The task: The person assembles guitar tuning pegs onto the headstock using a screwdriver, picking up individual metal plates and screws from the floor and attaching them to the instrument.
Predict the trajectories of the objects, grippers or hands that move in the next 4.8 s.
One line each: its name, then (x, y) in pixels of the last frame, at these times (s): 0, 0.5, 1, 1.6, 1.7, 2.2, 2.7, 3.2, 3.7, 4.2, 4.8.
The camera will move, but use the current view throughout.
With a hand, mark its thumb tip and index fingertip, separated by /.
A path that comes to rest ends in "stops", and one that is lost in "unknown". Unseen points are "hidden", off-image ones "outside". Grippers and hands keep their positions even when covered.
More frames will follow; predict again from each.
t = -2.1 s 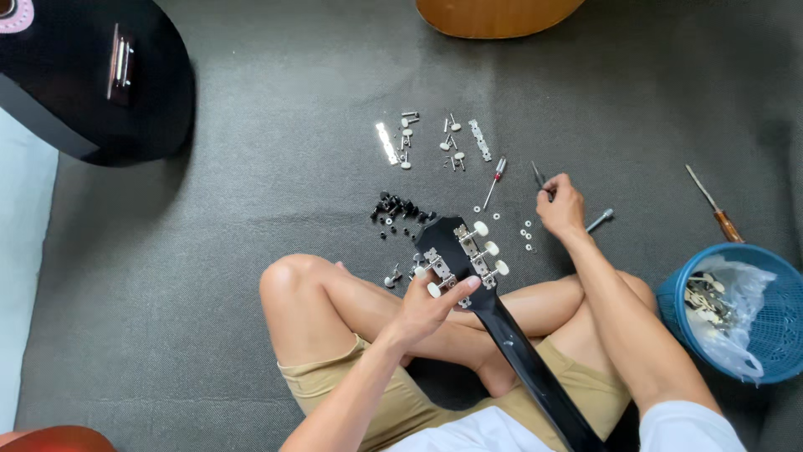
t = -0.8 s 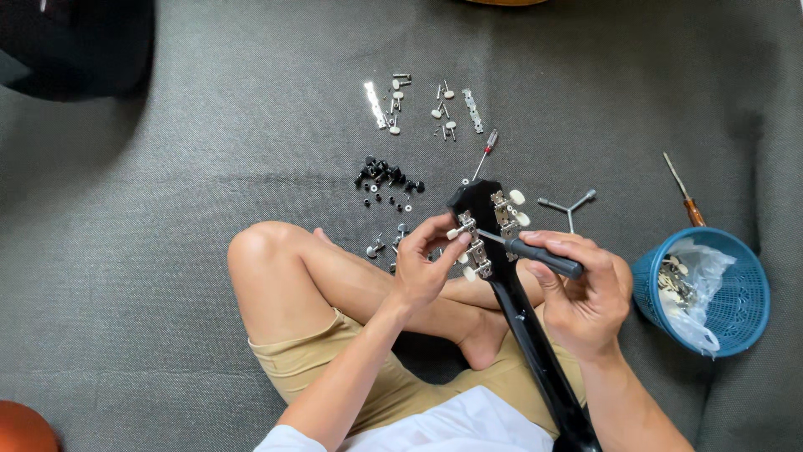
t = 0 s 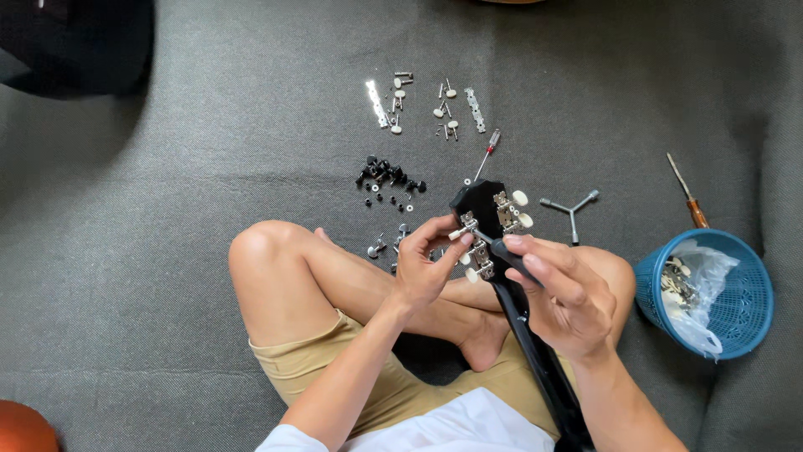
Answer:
black-handled screwdriver: (506, 252) (508, 254) (512, 252) (482, 241) (476, 240) (471, 240) (501, 256) (520, 252) (495, 258) (492, 264) (493, 264)
black guitar neck with headstock: (499, 269) (499, 272) (499, 273) (483, 214) (482, 212) (482, 213) (499, 272) (494, 221) (495, 274) stops
right hand: (508, 270)/(518, 258) (498, 261)/(530, 247) (508, 262)/(532, 262) (547, 241)/(506, 282) (543, 241)/(504, 281) (510, 244)/(503, 290) (529, 281)/(509, 249) (519, 262)/(546, 230) (510, 281)/(523, 278) (510, 289)/(523, 286) (517, 293)/(526, 289)

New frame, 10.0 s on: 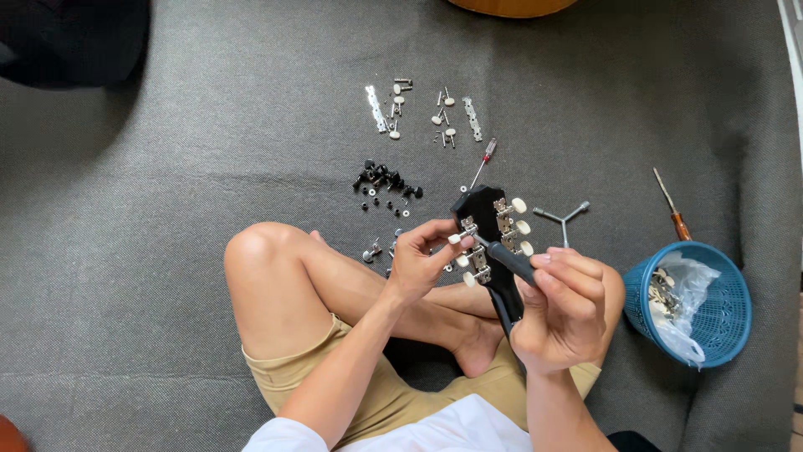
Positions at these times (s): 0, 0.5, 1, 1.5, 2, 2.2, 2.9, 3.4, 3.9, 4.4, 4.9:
right hand: (534, 282)/(542, 282) (526, 277)/(540, 281) (527, 289)/(536, 280) (537, 284)/(543, 282) (531, 279)/(537, 279) (537, 283)/(536, 280) (533, 272)/(542, 268) (528, 272)/(534, 268) (525, 273)/(535, 272) (517, 277)/(537, 271) (525, 283)/(536, 273)

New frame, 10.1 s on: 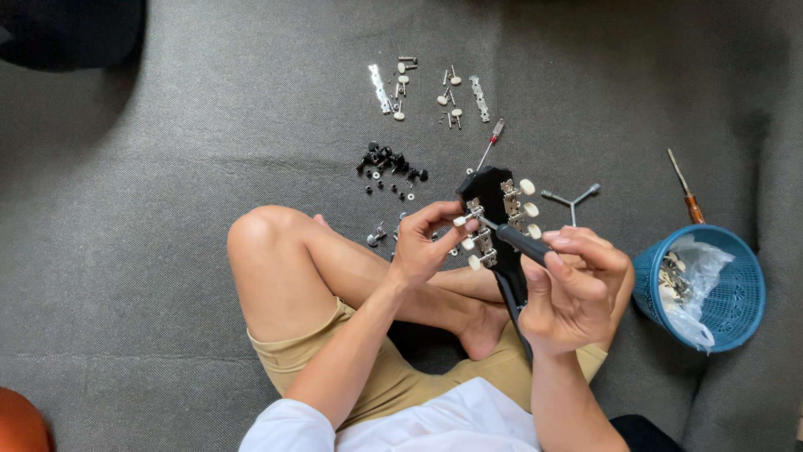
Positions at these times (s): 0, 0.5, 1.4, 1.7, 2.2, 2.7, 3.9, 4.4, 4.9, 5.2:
black-handled screwdriver: (517, 240) (513, 240) (517, 241) (528, 240) (545, 239) (548, 251) (542, 237) stops
right hand: (529, 262)/(545, 258) (537, 258)/(541, 256) (529, 256)/(547, 259) (546, 257)/(553, 253) (548, 254)/(550, 258) (543, 261)/(562, 264) (540, 249)/(560, 254) (538, 252)/(562, 248) (559, 250)/(563, 245) (549, 243)/(568, 241)

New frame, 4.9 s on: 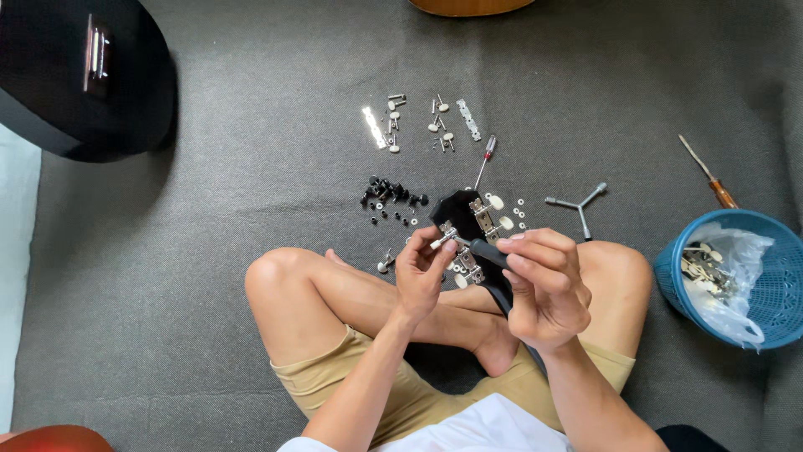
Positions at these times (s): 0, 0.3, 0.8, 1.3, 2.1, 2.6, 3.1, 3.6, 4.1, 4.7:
black-handled screwdriver: (487, 251) (488, 249) (490, 251) (489, 251) (480, 253) (513, 245) (491, 246) (481, 240) stops
black guitar neck with headstock: (491, 276) (491, 275) (490, 277) (491, 275) (488, 276) (487, 276) (482, 273) (462, 215) stops
left hand: (451, 244)/(448, 236) (451, 245)/(447, 235) (452, 245)/(448, 237) (452, 245)/(447, 235) (454, 242)/(449, 231) (459, 244)/(452, 232) (453, 245)/(450, 231) (449, 239)/(452, 227) (431, 242)/(431, 230) (437, 252)/(436, 240)
right hand: (503, 263)/(506, 259) (497, 258)/(511, 254) (494, 262)/(506, 261) (503, 264)/(503, 266) (483, 263)/(493, 259) (496, 240)/(485, 231) (461, 248)/(456, 242) (458, 241)/(454, 248) stops

